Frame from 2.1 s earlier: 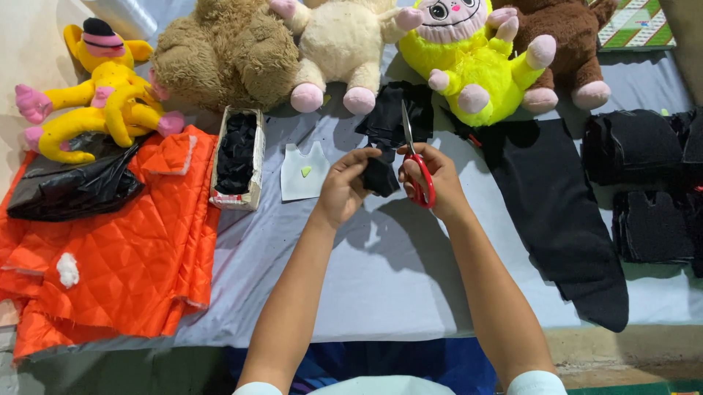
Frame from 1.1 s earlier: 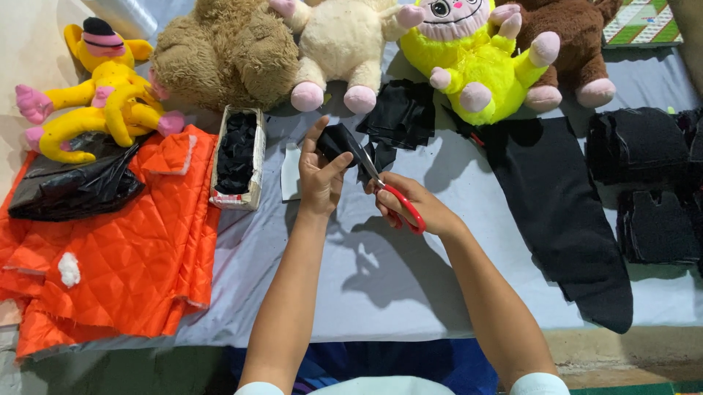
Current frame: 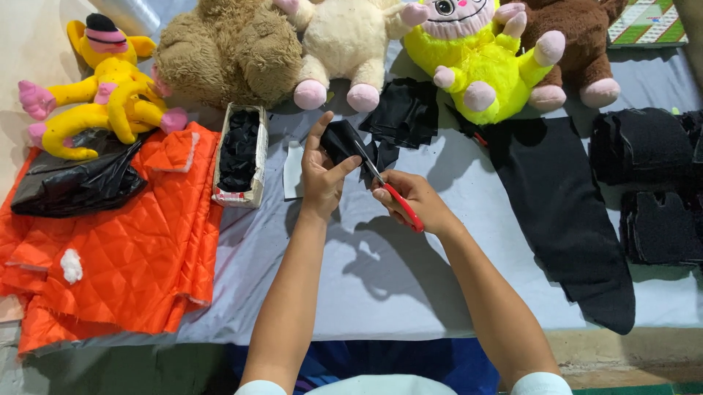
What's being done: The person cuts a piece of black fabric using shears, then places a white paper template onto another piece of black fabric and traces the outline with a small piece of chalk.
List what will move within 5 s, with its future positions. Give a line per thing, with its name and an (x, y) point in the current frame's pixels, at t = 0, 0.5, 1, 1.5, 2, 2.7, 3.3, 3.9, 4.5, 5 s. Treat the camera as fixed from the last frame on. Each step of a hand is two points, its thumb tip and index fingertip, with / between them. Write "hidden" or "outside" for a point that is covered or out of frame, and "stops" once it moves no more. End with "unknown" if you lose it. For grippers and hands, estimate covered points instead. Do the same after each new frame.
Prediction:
small folded black fabric piece: (341, 140) (336, 138) (335, 137) (342, 141) (348, 143) (348, 141) (349, 140) (358, 144) stops
left hand: (363, 159)/(329, 114) (360, 158)/(324, 112) (357, 157)/(320, 110) (367, 166)/(333, 114) (372, 169)/(340, 115) (374, 164)/(339, 115) (374, 164)/(338, 114) (385, 171)/(350, 119) (385, 172)/(350, 118) (378, 174)/(347, 119)
right hand: (376, 193)/(373, 194) (376, 193)/(374, 193) (376, 192)/(376, 194) (378, 189)/(376, 197) (378, 189)/(378, 193) (378, 186)/(378, 188) stops

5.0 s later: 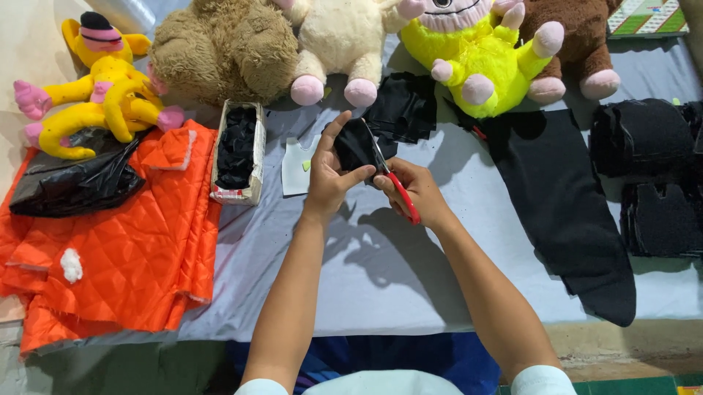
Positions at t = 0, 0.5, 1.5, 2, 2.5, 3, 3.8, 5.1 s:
red-handled scissors: (390, 174) (391, 174) (455, 143) (443, 143) (440, 142) (424, 155) (422, 158) (427, 150)
small folded black fabric piece: (356, 144) (354, 144) (418, 166) (414, 166) (413, 166) (412, 189) (392, 182) (393, 179)
left hand: (377, 173)/(346, 119) (374, 172)/(345, 118) (352, 151)/(352, 135) (368, 165)/(374, 159) (258, 149)/(260, 144) (382, 167)/(392, 140) (375, 160)/(384, 167) (350, 163)/(390, 149)
right hand: (379, 180)/(377, 182) (377, 180)/(377, 184) (441, 143)/(450, 132) (429, 147)/(437, 134) (427, 146)/(435, 131) (411, 177)/(407, 156) (407, 176)/(405, 156) (405, 162)/(410, 142)

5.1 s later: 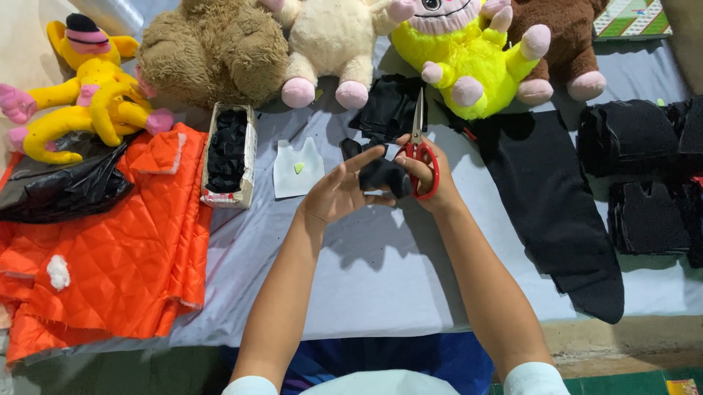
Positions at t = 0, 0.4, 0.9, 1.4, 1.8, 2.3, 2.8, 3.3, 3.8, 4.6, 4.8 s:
red-handled scissors: (418, 147) (427, 142) (418, 145) (397, 175) (384, 181) (381, 180) (380, 180) (381, 180) (382, 179) (390, 171) (411, 153)
small folded black fabric piece: (384, 177) (384, 164) (384, 170) (338, 140) (342, 135) (344, 136) (342, 135) (341, 135) (339, 135) (339, 136) (352, 146)
left hand: (341, 162)/(382, 147) (351, 147)/(359, 130) (375, 163)/(378, 146) (339, 141)/(327, 120) (350, 148)/(335, 119) (358, 150)/(337, 117) (357, 151)/(334, 116) (356, 151)/(332, 114) (357, 152)/(331, 114) (353, 150)/(328, 116) (355, 164)/(351, 124)
right hand: (396, 159)/(401, 139) (403, 152)/(411, 133) (396, 154)/(405, 138) (389, 173)/(379, 184) (374, 188)/(371, 188) (367, 187)/(364, 178) (367, 187)/(365, 182) (369, 188)/(367, 183) (369, 187)/(368, 185) (376, 174)/(372, 173) (398, 152)/(396, 147)

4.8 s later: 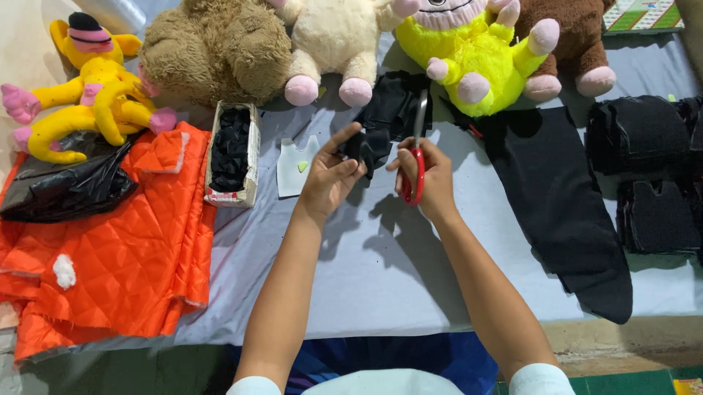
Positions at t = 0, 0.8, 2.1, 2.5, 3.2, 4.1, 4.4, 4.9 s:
red-handled scissors: (415, 153) (422, 150) (415, 162) (399, 177) (389, 186) stops
small folded black fabric piece: (356, 146) (378, 153) (375, 149) (356, 135) (348, 130) (351, 142) stops
left hand: (359, 164)/(355, 124) (360, 150)/(360, 122) (362, 150)/(364, 137) (342, 136)/(339, 124) (344, 141)/(334, 120) (358, 148)/(350, 125) stops
right hand: (402, 152)/(400, 146) (401, 158)/(409, 143) (401, 167)/(397, 157) (388, 179)/(392, 196) (379, 192)/(379, 201) (376, 188)/(373, 187) stops

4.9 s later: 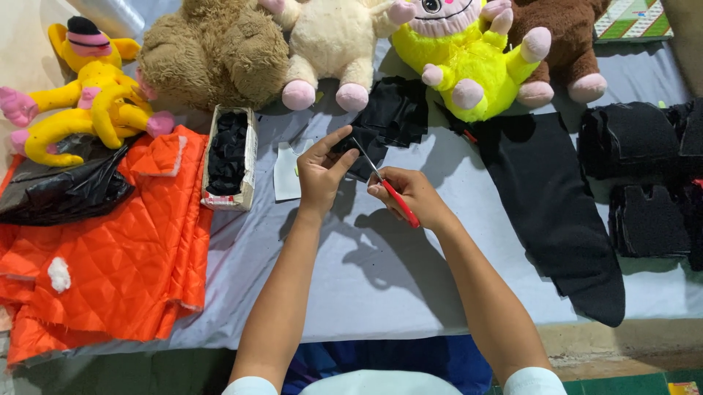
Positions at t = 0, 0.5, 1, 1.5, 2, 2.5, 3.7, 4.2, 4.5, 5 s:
red-handled scissors: (384, 183) (387, 183) (394, 187) (401, 196) (403, 198) (402, 200) (399, 201) (401, 200) (421, 159) (418, 153)
small folded black fabric piece: (347, 146) (346, 146) (346, 155) (346, 170) (348, 175) (353, 181) (364, 187) (362, 181) (354, 171) (389, 172)
left hand: (356, 151)/(346, 128) (357, 154)/(348, 129) (356, 164)/(350, 138) (347, 183)/(351, 159) (350, 192)/(354, 166) (355, 201)/(362, 175) (357, 205)/(366, 179) (353, 197)/(360, 168) (353, 189)/(356, 157) (318, 171)/(316, 149)
right hand: (372, 190)/(371, 190) (373, 192)/(373, 193) (382, 197)/(382, 202) (389, 205)/(396, 214) (394, 211)/(408, 219) (392, 215)/(407, 221) (387, 215)/(407, 222) (392, 217)/(408, 222) (405, 174)/(409, 155) (392, 160)/(405, 145)

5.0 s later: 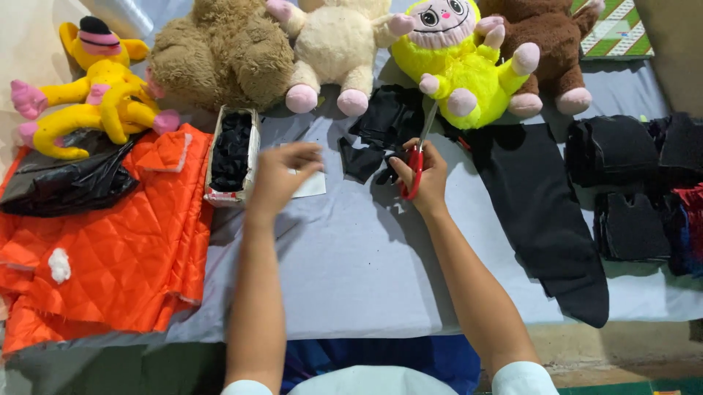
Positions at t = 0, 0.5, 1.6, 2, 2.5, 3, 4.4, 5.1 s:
red-handled scissors: (417, 155) (408, 150) (387, 164) (394, 181) (394, 181) (394, 181) (394, 181) (415, 178)
angular black fabric piece: (360, 161) (360, 161) (369, 155) (372, 172) (380, 171) (381, 168) (370, 151) (330, 143)
left hand: (321, 168)/(320, 147) (313, 147)/(311, 138) (370, 162)/(372, 155) (379, 176)/(384, 149) (376, 164)/(375, 139) (369, 156)/(365, 127) (343, 141)/(353, 136) (295, 127)/(304, 127)
right hand: (392, 161)/(405, 147) (383, 158)/(396, 140) (382, 183)/(380, 173) (384, 172)/(383, 163) (385, 171)/(398, 159) (396, 163)/(396, 155) (395, 140)/(391, 134) (419, 188)/(418, 179)

